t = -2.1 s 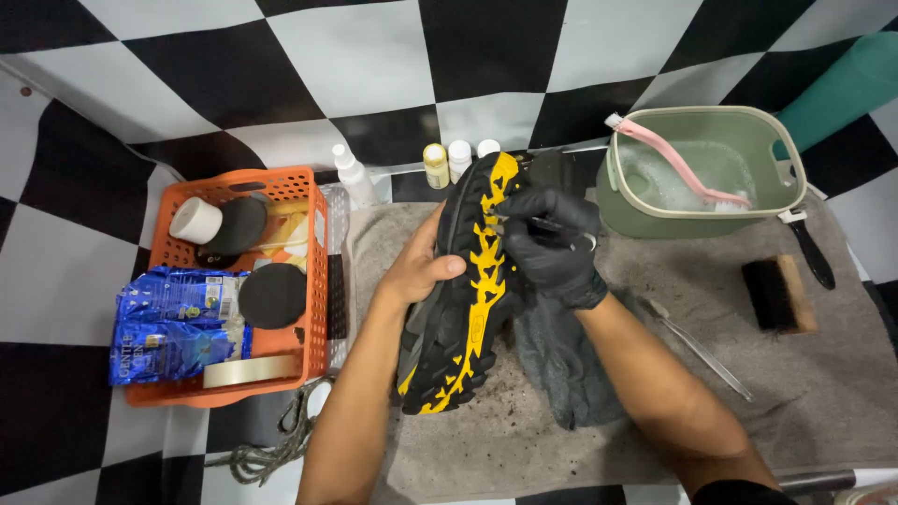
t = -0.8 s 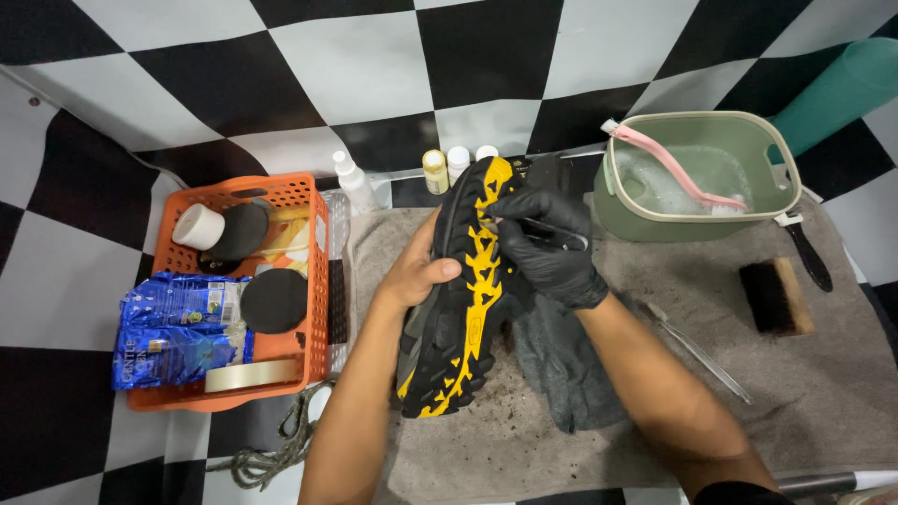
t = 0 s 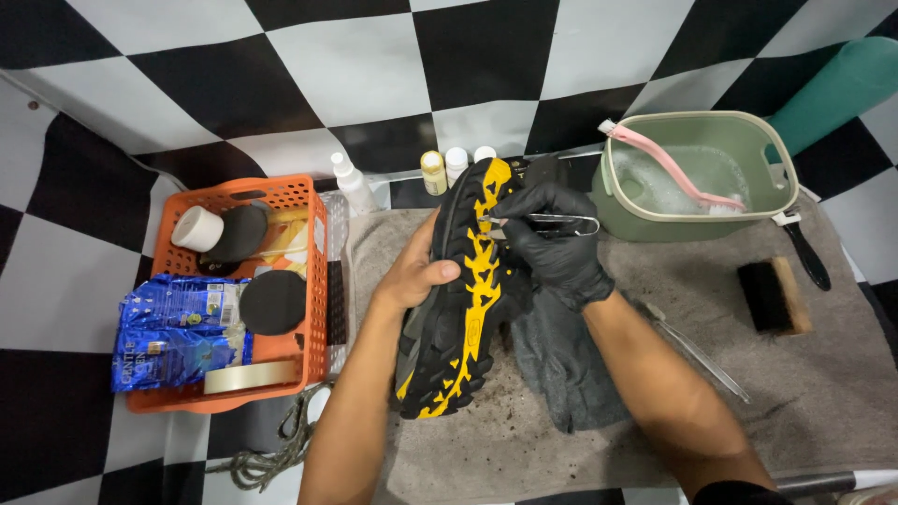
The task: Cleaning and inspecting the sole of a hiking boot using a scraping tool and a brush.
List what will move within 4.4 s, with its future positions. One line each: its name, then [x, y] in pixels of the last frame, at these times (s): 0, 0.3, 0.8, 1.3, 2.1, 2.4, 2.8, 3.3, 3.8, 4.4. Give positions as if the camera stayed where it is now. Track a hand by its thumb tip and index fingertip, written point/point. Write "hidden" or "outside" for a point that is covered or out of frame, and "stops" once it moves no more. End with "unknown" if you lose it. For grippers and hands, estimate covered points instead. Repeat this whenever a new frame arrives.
metal snips scraping tool: [544, 224] [537, 235] [538, 235] [547, 212] [546, 211] [548, 208] [559, 203] [548, 206] [550, 213] [551, 218]
right hand: [479, 216]/[495, 208] [483, 213]/[493, 206] [479, 215]/[491, 205] [496, 202]/[511, 194] [494, 201]/[511, 184] [502, 192]/[510, 175] [518, 177]/[533, 166] [511, 182]/[517, 171] [520, 184]/[524, 176] [511, 187]/[515, 179]

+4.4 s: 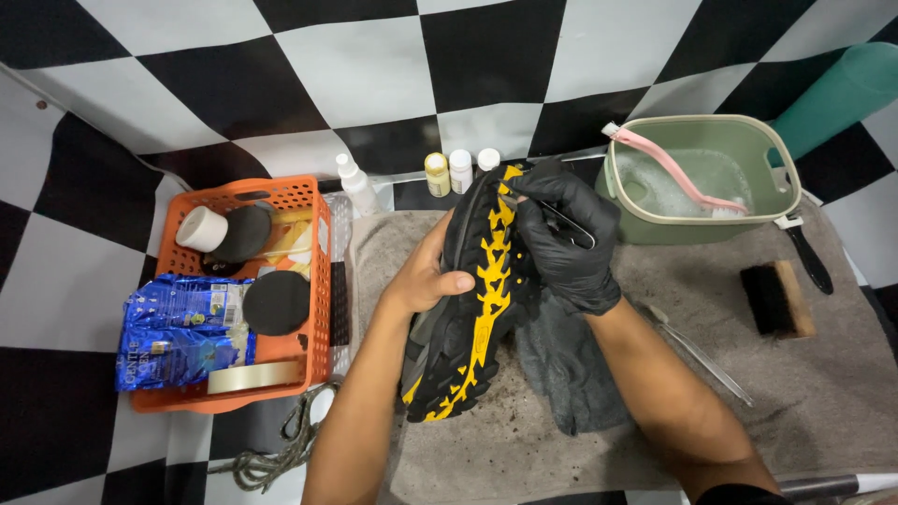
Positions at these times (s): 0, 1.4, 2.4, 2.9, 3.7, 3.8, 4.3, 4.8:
metal snips scraping tool: [554, 219] [548, 226] [550, 225] [561, 215] [559, 210] [558, 210] [564, 211] [574, 213]

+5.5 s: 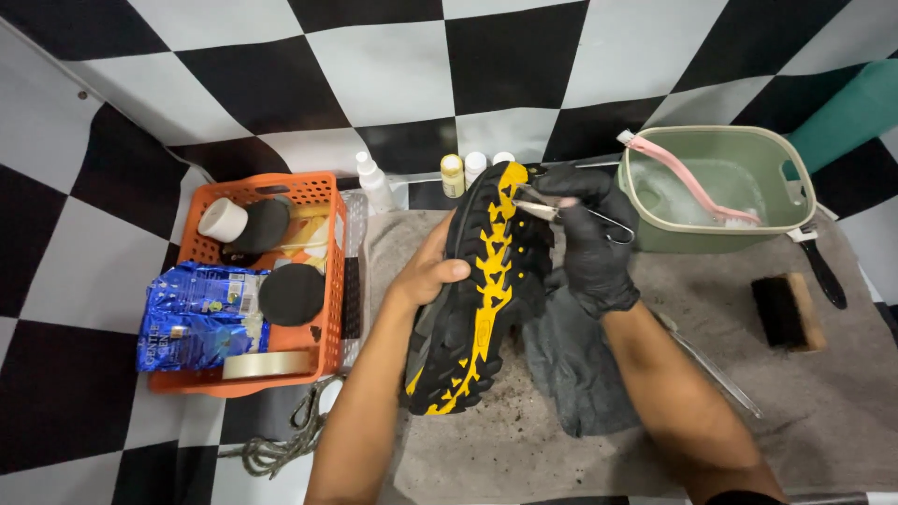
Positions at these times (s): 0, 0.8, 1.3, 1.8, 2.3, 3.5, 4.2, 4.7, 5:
metal snips scraping tool: [572, 217] [552, 256] [561, 268] [555, 263] [548, 220] hidden [664, 288] stops
clear-handled toothbrush: [714, 369] [714, 369] [714, 369] [714, 369] [714, 369] hidden [689, 349] [743, 258] [714, 195]
left hand: [479, 273]/[491, 198] [464, 264]/[481, 193] [465, 267]/[483, 195] [466, 265]/[481, 193] [475, 269]/[491, 198] [459, 263]/[477, 210] stops
right hand: [555, 190]/[562, 177] [557, 234]/[517, 197] [564, 224]/[535, 206] [576, 211]/[552, 209] [508, 211]/[524, 189] [607, 215]/[606, 202] [705, 389]/[716, 357] [759, 272]/[754, 255] [722, 199]/[724, 192]

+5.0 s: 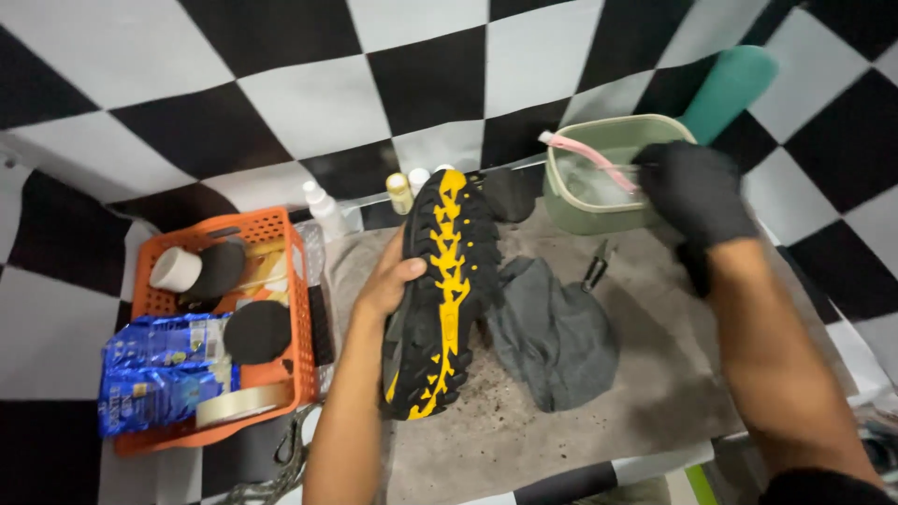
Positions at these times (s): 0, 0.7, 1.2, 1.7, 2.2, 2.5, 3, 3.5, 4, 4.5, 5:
clear-handled toothbrush: [626, 171] [497, 235] [505, 236] [503, 249] [516, 222] [511, 244] [512, 232] [510, 247] [524, 209] [517, 237] [522, 225]
left hand: [424, 263]/[435, 212] [438, 264]/[450, 218] [437, 260]/[453, 223] [440, 263]/[454, 223] [445, 267]/[461, 227] [444, 268]/[462, 230] [444, 267]/[461, 228] [448, 269]/[462, 230] [451, 270]/[464, 229] stops
right hand: [636, 176]/[638, 170] [516, 238]/[507, 221] [522, 243]/[518, 231] [518, 251]/[513, 239] [531, 232]/[536, 221] [525, 251]/[529, 240] [530, 242]/[536, 230] [523, 253]/[526, 244] [544, 221]/[546, 211] [524, 245]/[533, 233] [533, 235]/[539, 225]

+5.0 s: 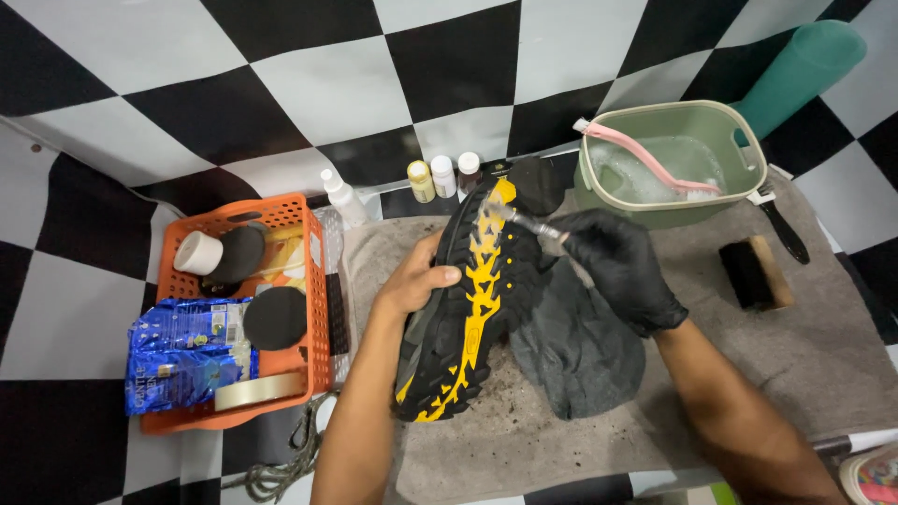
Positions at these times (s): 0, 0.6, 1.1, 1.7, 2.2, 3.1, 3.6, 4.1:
black and yellow hiking boot: [466, 297] [456, 314] [461, 348] [466, 342] [466, 333] stops
clear-handled toothbrush: [542, 229] [608, 284] [665, 330] [588, 311] [541, 341] [541, 315] [552, 307] [543, 314]
dark grey cloth: [577, 339] [587, 344] [681, 341] [712, 407] stops
left hand: [466, 276]/[486, 233] [463, 308]/[486, 260] [503, 363]/[499, 285] [487, 359]/[471, 306] [489, 337]/[474, 301] [500, 306]/[476, 295] stops
right hand: [555, 237]/[561, 228] [629, 331]/[651, 325] [695, 343]/[683, 324] [623, 308]/[615, 272] [557, 346]/[556, 319] [559, 309]/[563, 295] [570, 302]/[572, 291] [568, 309]/[568, 295]

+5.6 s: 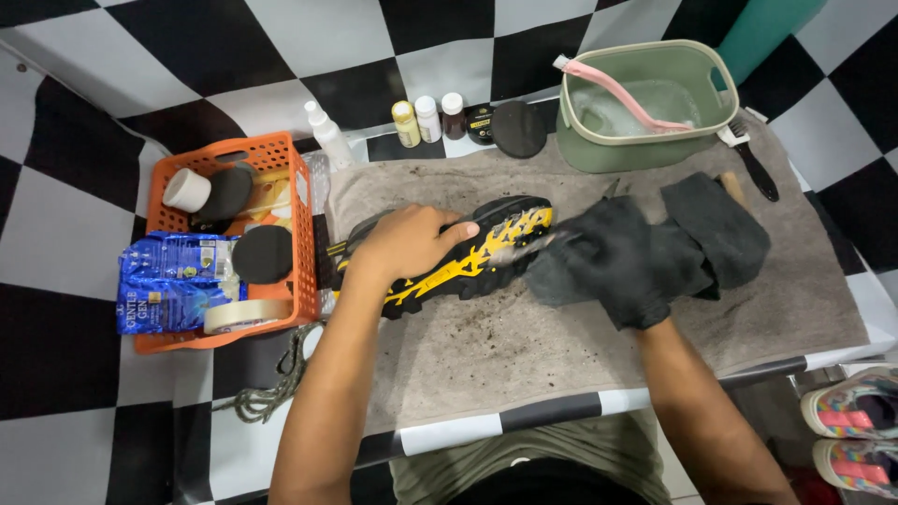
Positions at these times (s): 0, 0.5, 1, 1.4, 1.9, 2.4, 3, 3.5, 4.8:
clear-handled toothbrush: [530, 248] [555, 219] [541, 230] [554, 219] [628, 116] [670, 138] [511, 258] [538, 240] [534, 251]
left hand: [477, 223]/[458, 221] [477, 222]/[458, 221] [479, 224]/[458, 223] [478, 224]/[459, 221] [466, 235]/[463, 228] [450, 245]/[464, 221] [437, 265]/[453, 224] stops
right hand: [551, 247]/[554, 227] [578, 217]/[584, 205] [564, 221]/[570, 206] [571, 215]/[578, 204] [643, 109]/[646, 119] [698, 151]/[701, 139] [530, 254]/[535, 233] [566, 234]/[570, 219] [561, 245]/[569, 230]

